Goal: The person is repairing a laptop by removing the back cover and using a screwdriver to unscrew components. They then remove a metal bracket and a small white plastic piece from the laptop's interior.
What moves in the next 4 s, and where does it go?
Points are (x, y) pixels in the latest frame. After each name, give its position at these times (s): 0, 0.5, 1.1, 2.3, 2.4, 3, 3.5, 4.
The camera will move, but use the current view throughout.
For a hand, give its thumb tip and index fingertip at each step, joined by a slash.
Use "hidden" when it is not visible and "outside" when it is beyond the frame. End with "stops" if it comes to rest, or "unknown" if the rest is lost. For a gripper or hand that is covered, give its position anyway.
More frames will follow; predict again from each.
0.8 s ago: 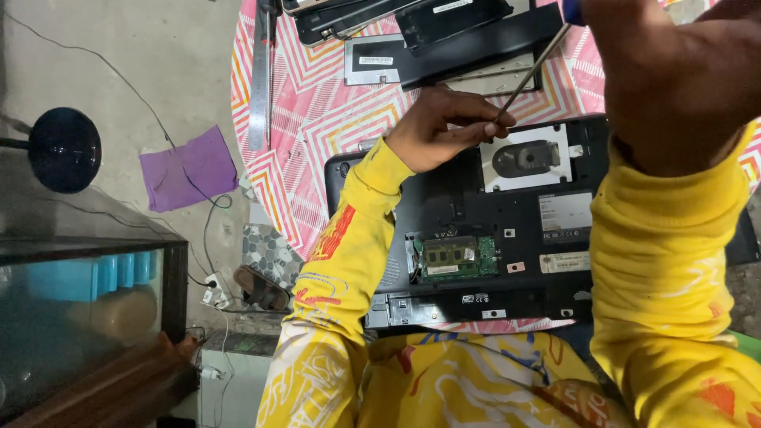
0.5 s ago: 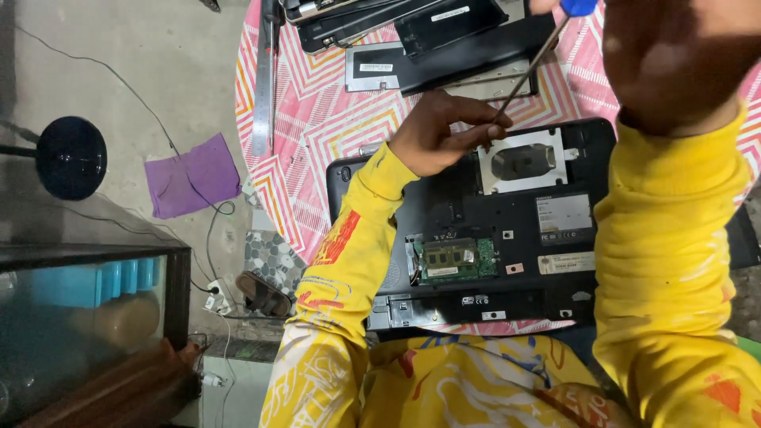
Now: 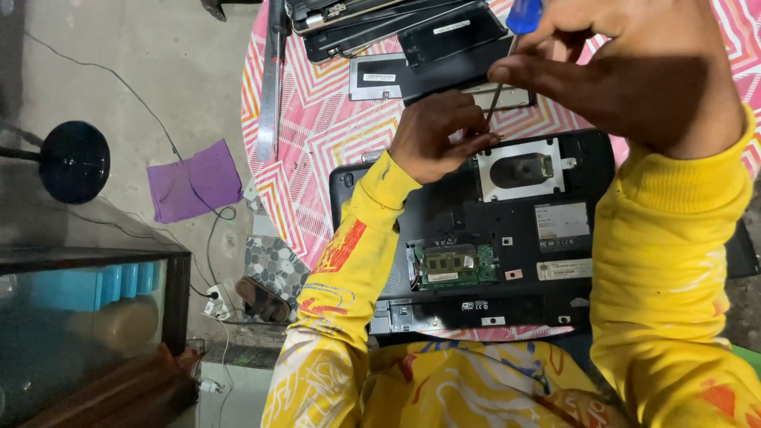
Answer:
blue-handled screwdriver: (508, 59) (526, 59) (525, 59) (529, 56) (522, 58) (528, 55) (541, 49) (559, 51)
left hand: (497, 138)/(479, 142) (501, 132)/(493, 132) (507, 135)/(495, 121) (508, 134)/(490, 133) (514, 139)/(491, 130) (505, 130)/(493, 134) (471, 123)/(481, 125) (478, 166)/(489, 149)
right hand: (485, 66)/(539, 72) (510, 77)/(522, 79) (494, 98)/(503, 88) (495, 98)/(515, 95) (496, 99)/(513, 97) (500, 93)/(512, 93) (517, 60)/(549, 84) (539, 49)/(555, 71)

